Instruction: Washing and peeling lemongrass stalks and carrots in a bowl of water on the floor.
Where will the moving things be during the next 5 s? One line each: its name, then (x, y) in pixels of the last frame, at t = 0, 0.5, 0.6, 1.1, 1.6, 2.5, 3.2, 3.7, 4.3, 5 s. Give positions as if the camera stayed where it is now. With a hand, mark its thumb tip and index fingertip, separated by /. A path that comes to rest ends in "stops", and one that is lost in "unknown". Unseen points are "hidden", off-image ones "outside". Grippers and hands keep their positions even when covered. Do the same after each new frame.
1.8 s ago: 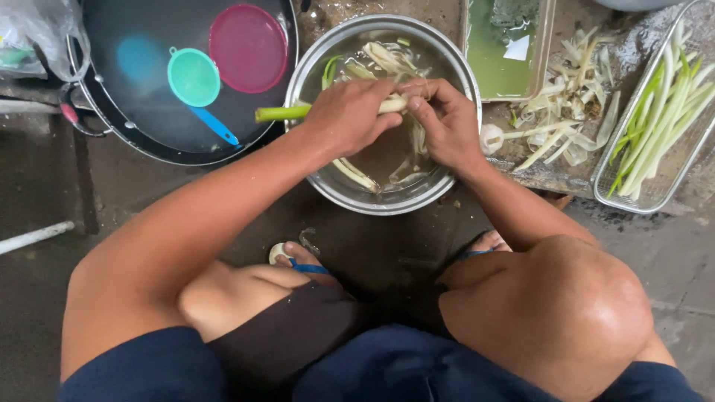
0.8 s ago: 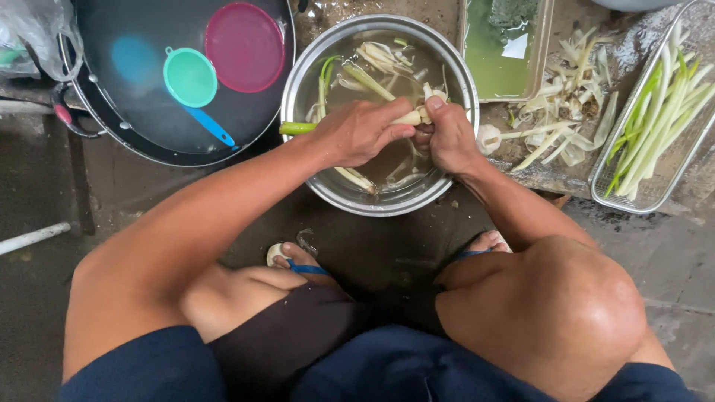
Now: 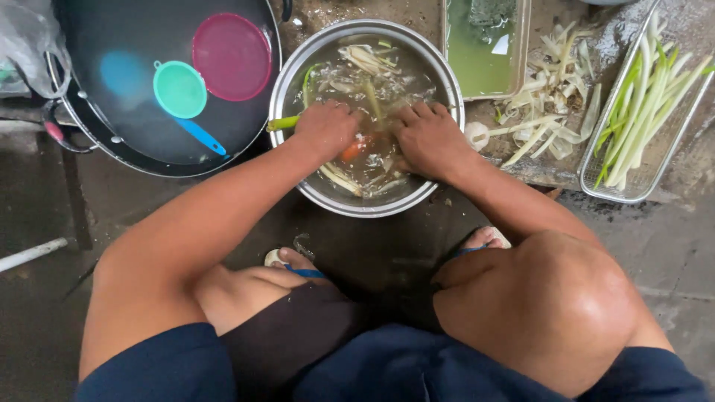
thick green-and-white lemongrass stalk: (341, 121) (330, 113) (331, 115) (357, 94) (364, 103) (359, 97) (377, 95) (388, 96) (402, 85) (430, 70)
left hand: (354, 133)/(351, 125) (372, 133)/(349, 133) (370, 129)/(347, 129) (322, 80)/(326, 75) (370, 110)/(369, 103) (346, 92)/(346, 87) (370, 109)/(368, 108) (376, 111)/(372, 110) (384, 120)/(373, 127) (313, 98)/(309, 96)
right hand: (403, 165)/(400, 135) (376, 133)/(374, 110) (378, 128)/(375, 115) (398, 112)/(391, 116) (399, 109)/(384, 113) (399, 115)/(385, 113) (388, 127)/(381, 118) (388, 124)/(383, 113) (406, 100)/(399, 102) (431, 79)/(414, 67)

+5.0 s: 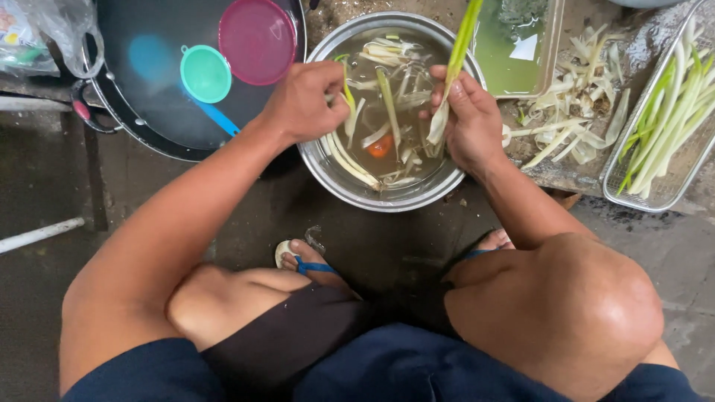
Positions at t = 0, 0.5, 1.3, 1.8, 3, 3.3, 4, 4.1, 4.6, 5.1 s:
thick green-and-white lemongrass stalk: (454, 73) (402, 87) (406, 92) (399, 89) (395, 99) (402, 110) (413, 109) (414, 108) (401, 106) (398, 112)
left hand: (334, 97)/(331, 94) (396, 92)/(399, 87) (396, 101)/(406, 93) (380, 89)/(380, 67) (380, 90)/(375, 109) (392, 102)/(385, 104) (379, 97)/(380, 103) (384, 107)/(383, 109) (392, 113)/(394, 105) (392, 121)/(392, 121)
right hand: (454, 82)/(437, 69) (413, 114)/(397, 119) (407, 113)/(411, 111) (423, 98)/(418, 104) (401, 120)/(401, 104) (404, 117)/(404, 99) (417, 98)/(415, 93) (418, 96)/(417, 90) (411, 108)/(412, 89) (415, 115)/(418, 84)

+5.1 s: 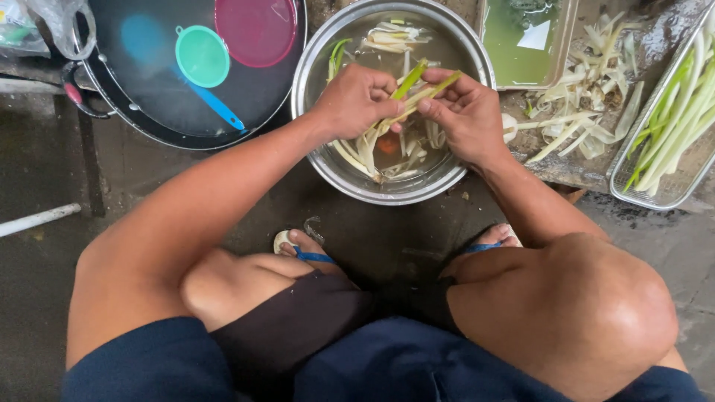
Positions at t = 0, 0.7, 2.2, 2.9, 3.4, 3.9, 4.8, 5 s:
thick green-and-white lemongrass stalk: (404, 105) (401, 102) (381, 78) (408, 97) (402, 104) (413, 99) (415, 98) (431, 108)
left hand: (399, 114)/(398, 113) (396, 113)/(397, 103) (369, 87)/(361, 78) (395, 106)/(396, 108) (391, 99)/(384, 99) (369, 67)/(368, 65) (379, 66)/(380, 73) (338, 32)/(339, 35)
right hand: (422, 108)/(426, 76) (420, 108)/(428, 83) (428, 118)/(421, 87) (405, 120)/(408, 71) (413, 124)/(422, 121) (422, 121)/(433, 126) (418, 119)/(435, 125) (431, 126)/(440, 131)

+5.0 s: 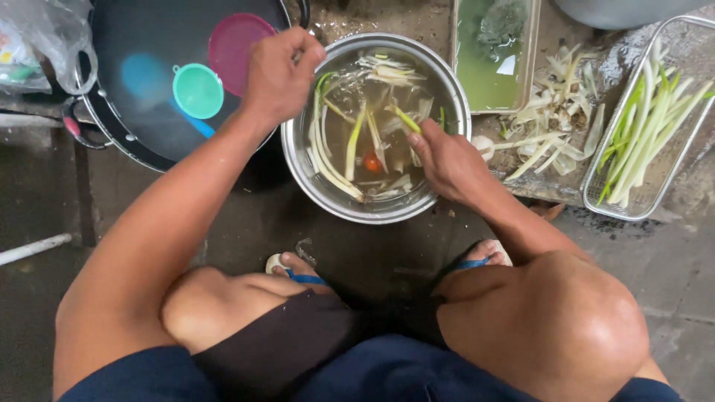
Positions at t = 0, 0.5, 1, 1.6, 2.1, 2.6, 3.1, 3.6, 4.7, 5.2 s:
thick green-and-white lemongrass stalk: (411, 123) (408, 127) (418, 121) (413, 127) (414, 133) (407, 147) (490, 113) hidden hidden hidden
short yellow-green lemongrass stalk: (353, 141) (353, 141) (353, 141) (353, 141) (353, 141) (353, 141) (353, 141) (353, 141) (348, 162) (363, 137)
left hand: (319, 55)/(320, 58) (387, 118)/(394, 103) (352, 110)/(362, 95) (396, 139)/(404, 129) (400, 137)/(401, 145) (397, 139)/(403, 139) (353, 147)/(359, 133) (342, 150)/(348, 123) (330, 148)/(343, 138) (346, 145)/(348, 145)
right hand: (412, 140)/(422, 145) (412, 138)/(416, 157) (423, 129)/(415, 151) (418, 141)/(408, 146) (410, 139)/(413, 152) (411, 145)/(406, 139) (502, 132)/(480, 117) outside (400, 142)/(402, 133) (379, 137)/(376, 113)

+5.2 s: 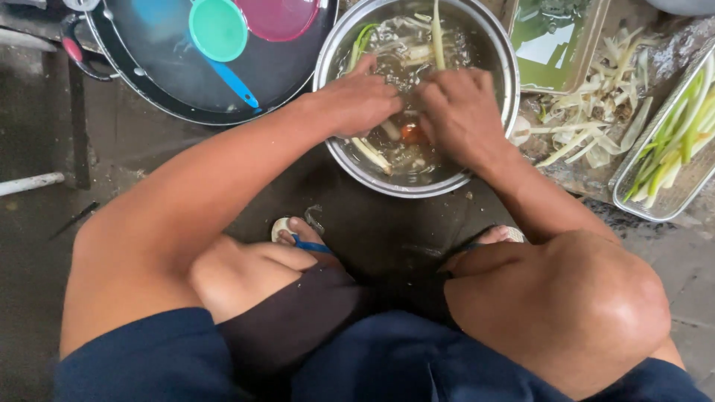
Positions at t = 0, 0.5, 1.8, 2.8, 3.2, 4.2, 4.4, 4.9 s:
short yellow-green lemongrass stalk: (404, 109) (409, 93) (420, 85) (443, 70) (423, 91) hidden hidden hidden
left hand: (381, 116)/(383, 116) (378, 78)/(385, 74) (409, 88)/(401, 91) (369, 109)/(370, 108) (357, 93)/(361, 83) (388, 60)/(399, 42) (388, 77)/(377, 77) (383, 71)/(388, 47)
right hand: (421, 111)/(424, 83) (420, 113)/(430, 111) (415, 106)/(422, 98) (438, 92)/(433, 80) (426, 117)/(442, 95) (497, 115)/(503, 94) (435, 116)/(436, 63) (458, 96)/(458, 81)

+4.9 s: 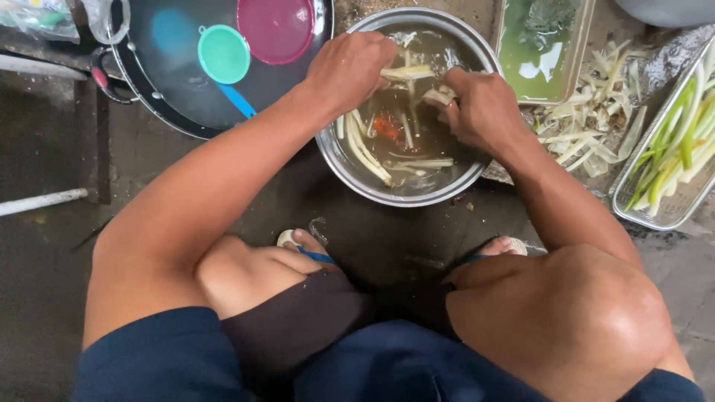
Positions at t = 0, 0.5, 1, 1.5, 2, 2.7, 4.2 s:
long curved pale stalk with thin green tip: (355, 142) (355, 142) (398, 106) (425, 96) (424, 81) (404, 76) (391, 101)
left hand: (377, 85)/(380, 63) (366, 145)/(368, 143) (399, 109)/(397, 111) (437, 99)/(428, 97) (435, 84)/(434, 73) (424, 84)/(423, 76) (444, 99)/(450, 99)
right hand: (451, 106)/(449, 91) (414, 139)/(414, 125) (430, 126)/(433, 103) (453, 98)/(454, 84) (474, 79)/(481, 62) (474, 84)/(473, 84) (470, 95)/(454, 124)

